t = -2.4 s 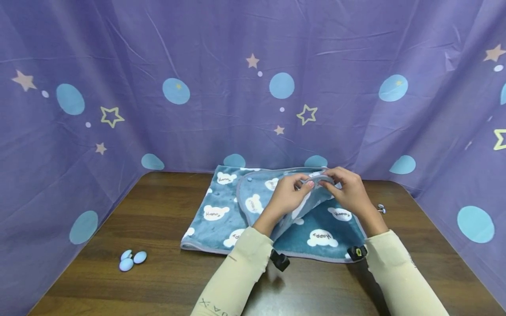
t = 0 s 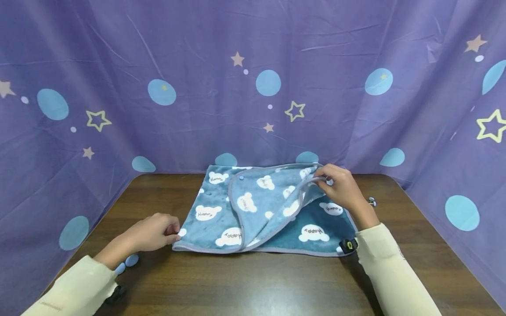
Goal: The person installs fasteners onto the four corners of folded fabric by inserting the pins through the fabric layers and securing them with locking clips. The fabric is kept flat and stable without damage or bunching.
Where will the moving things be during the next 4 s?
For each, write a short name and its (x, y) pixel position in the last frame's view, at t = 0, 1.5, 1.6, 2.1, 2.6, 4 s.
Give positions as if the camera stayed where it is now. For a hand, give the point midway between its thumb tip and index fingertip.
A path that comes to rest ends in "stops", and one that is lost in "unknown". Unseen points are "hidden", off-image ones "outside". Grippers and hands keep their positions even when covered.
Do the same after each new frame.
light blue round locking clip: (132, 260) (143, 246) (144, 247) (150, 234) (166, 215) (245, 188)
left hand: (174, 237) (145, 248) (145, 249) (150, 236) (162, 216) (242, 188)

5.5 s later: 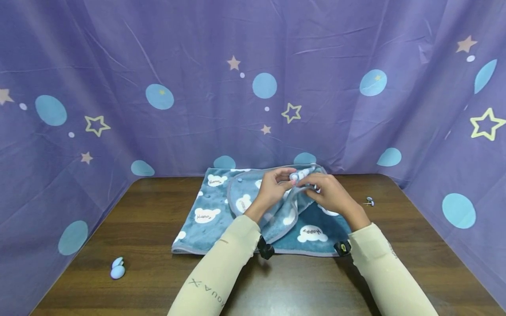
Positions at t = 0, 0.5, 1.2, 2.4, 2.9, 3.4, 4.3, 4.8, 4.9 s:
left hand: (290, 175) (290, 180) (290, 185) (295, 192) (268, 172) (242, 167) (235, 181) (231, 187) (231, 188)
right hand: (296, 189) (296, 188) (298, 189) (303, 187) (333, 192) (354, 198) (362, 206) stops

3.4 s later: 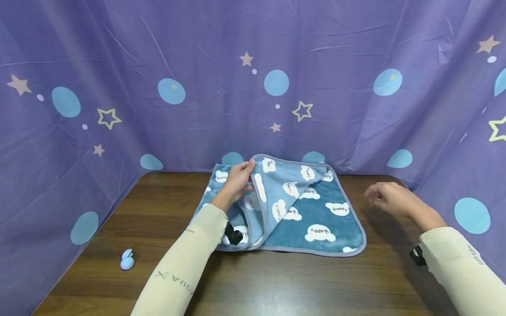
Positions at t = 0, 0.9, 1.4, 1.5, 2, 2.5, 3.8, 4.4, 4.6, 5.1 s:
left hand: (251, 164) (243, 178) (239, 184) (239, 185) (242, 182) (282, 206) (321, 247) (319, 248) (318, 245) (319, 236)
right hand: (364, 199) (371, 207) (374, 209) (374, 210) (374, 213) (369, 210) (341, 202) (327, 201) (325, 201) (329, 197)

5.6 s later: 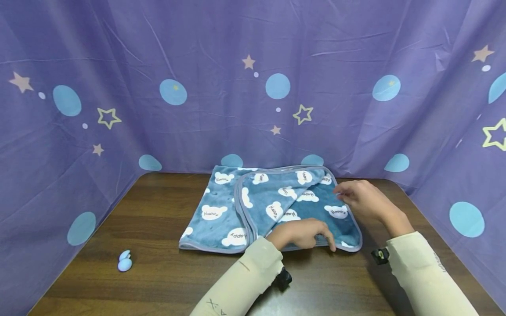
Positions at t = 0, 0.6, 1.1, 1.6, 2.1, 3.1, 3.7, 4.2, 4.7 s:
left hand: (316, 244) (325, 229) (314, 210) (307, 194) (310, 194) (313, 196) (311, 192) (311, 196) (289, 200)
right hand: (331, 196) (332, 193) (326, 196) (321, 201) (325, 198) (323, 189) (316, 182) (319, 183) (323, 183)

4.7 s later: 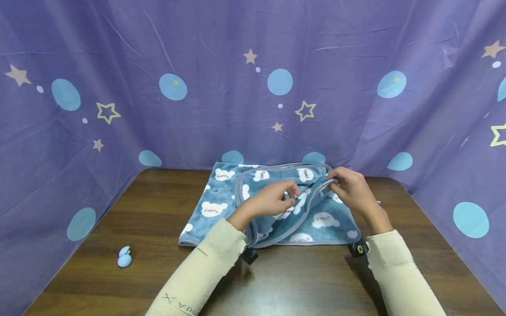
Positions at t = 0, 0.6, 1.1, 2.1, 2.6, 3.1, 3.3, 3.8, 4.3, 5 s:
light blue round locking clip: (124, 250) (124, 250) (124, 250) (124, 250) (144, 244) (158, 231) (164, 222) (201, 195) (250, 185) (297, 174)
left hand: (290, 198) (219, 210) (178, 225) (138, 251) (143, 248) (158, 232) (164, 223) (199, 196) (247, 185) (293, 173)
right hand: (325, 181) (323, 184) (323, 182) (322, 183) (323, 183) (322, 183) (322, 183) (320, 184) (319, 184) (315, 186)

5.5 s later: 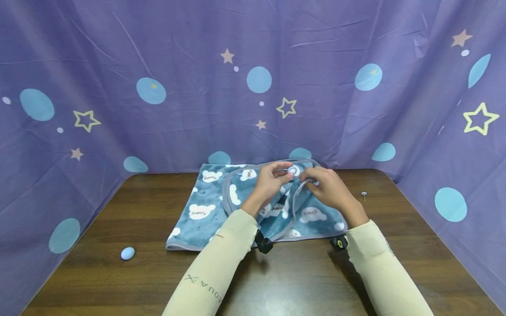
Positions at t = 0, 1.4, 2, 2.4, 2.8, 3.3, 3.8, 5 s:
blue-headed fastener pin: (316, 183) (318, 184) (318, 183) (307, 183) (297, 183) hidden hidden hidden
left hand: (287, 169) (290, 177) (288, 177) (294, 185) (286, 180) (255, 166) (232, 170) (229, 182)
right hand: (298, 183) (298, 183) (299, 182) (301, 180) (303, 181) (331, 183) (352, 192) (355, 197)

